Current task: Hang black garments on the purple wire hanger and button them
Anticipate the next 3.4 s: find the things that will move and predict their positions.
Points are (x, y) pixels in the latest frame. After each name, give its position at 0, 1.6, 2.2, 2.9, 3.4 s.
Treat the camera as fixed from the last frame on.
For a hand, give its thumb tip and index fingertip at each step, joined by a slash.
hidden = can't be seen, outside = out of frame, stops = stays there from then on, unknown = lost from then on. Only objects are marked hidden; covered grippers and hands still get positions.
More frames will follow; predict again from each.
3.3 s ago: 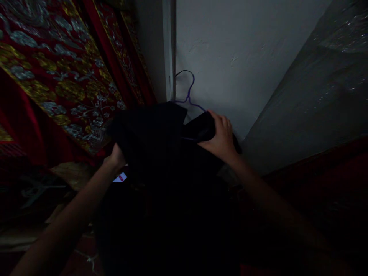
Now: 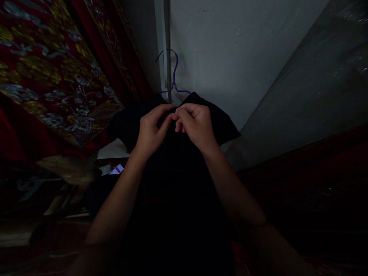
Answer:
black short-sleeved shirt: (173, 161) (168, 157) (171, 193) (169, 166) (165, 167)
right hand: (176, 110)/(175, 120) (172, 170)/(171, 177) (166, 170)/(160, 167) (175, 121)/(175, 129) (179, 120)/(178, 125)

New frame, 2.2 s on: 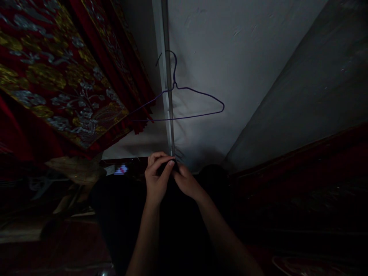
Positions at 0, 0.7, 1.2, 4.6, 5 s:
black short-sleeved shirt: (173, 192) (170, 165) (167, 166) (156, 176) (164, 138)
purple wire hanger: (174, 94) (174, 94) (174, 94) hidden (156, 57)
left hand: (171, 161)/(173, 158) (153, 173)/(153, 174) (137, 158)/(132, 161) unknown
right hand: (167, 169)/(162, 167) (175, 121)/(176, 128) (180, 119)/(179, 125) (178, 132)/(180, 139) (220, 74)/(213, 83)

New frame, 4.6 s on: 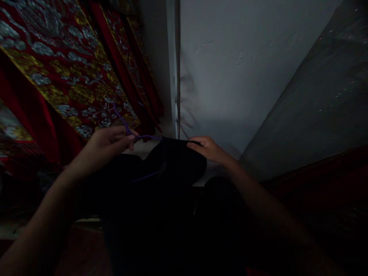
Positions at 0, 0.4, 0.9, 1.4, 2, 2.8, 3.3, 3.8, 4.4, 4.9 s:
black short-sleeved shirt: (164, 184) (172, 148) (185, 167) (180, 168) (181, 169) (179, 171) (175, 169) (173, 155) (180, 198) (185, 189)
purple wire hanger: hidden (171, 80) (176, 109) stops
right hand: (187, 143)/(188, 149) (225, 93)/(219, 99) (241, 120)/(235, 123) (180, 184)/(183, 186) (182, 171)/(180, 177) (181, 121)/(181, 129) (174, 128)/(176, 135) (172, 170)/(173, 176) (171, 179)/(167, 172) (179, 153)/(195, 159)

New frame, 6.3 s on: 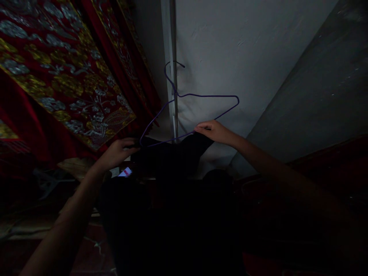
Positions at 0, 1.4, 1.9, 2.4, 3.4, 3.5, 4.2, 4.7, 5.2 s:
black short-sleeved shirt: (173, 172) (177, 156) (177, 153) (177, 150) (171, 181) (177, 174) (178, 163) (167, 159) (168, 160)
purple wire hanger: (178, 102) (170, 96) (165, 92) (159, 88) (161, 133) (180, 107) (181, 99) stops

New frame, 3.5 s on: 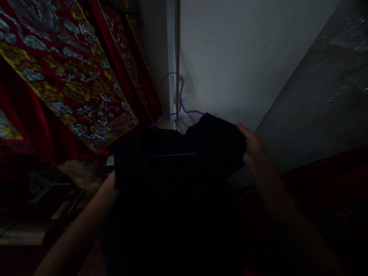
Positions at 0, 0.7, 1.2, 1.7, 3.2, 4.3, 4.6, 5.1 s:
black short-sleeved shirt: (175, 180) (177, 169) (166, 165) (167, 166) (177, 168) (171, 153) (177, 159) (177, 203)
purple wire hanger: (181, 115) (182, 108) stops
right hand: (232, 122)/(227, 130) (235, 134)/(236, 134) (172, 172)/(173, 180) (177, 176)/(179, 182) (185, 123)/(186, 130) (178, 150)/(180, 155) (181, 169)/(182, 175) (173, 185)/(172, 170)

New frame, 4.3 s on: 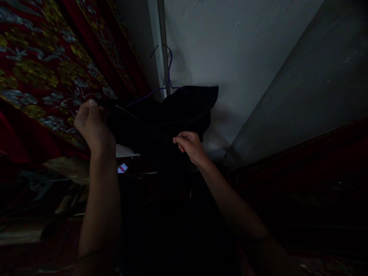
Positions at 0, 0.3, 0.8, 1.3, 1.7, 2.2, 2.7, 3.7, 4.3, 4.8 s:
black short-sleeved shirt: (164, 142) (172, 147) (173, 191) (181, 171) (166, 166) (169, 164) (177, 178) (183, 162) (183, 154) (181, 156)
purple wire hanger: (168, 88) (168, 88) (168, 88) (168, 88) (168, 88) (168, 90) (180, 82) (167, 84) (166, 83) (165, 86)
left hand: (93, 102)/(100, 109) (131, 146)/(133, 151) (169, 156)/(169, 159) (169, 169)/(170, 171) (144, 161)/(143, 160) (146, 157)/(144, 152) (145, 173)/(139, 178) (138, 111)/(140, 109) (135, 108)/(139, 107) (136, 111)/(139, 102)
right hand: (172, 138)/(174, 143) (176, 157)/(177, 163) (169, 174)/(167, 159) (187, 133)/(180, 137) (174, 119)/(173, 123) (175, 119)/(177, 127) (198, 122)/(206, 127) (237, 115)/(237, 98) (236, 98)/(244, 81) unknown

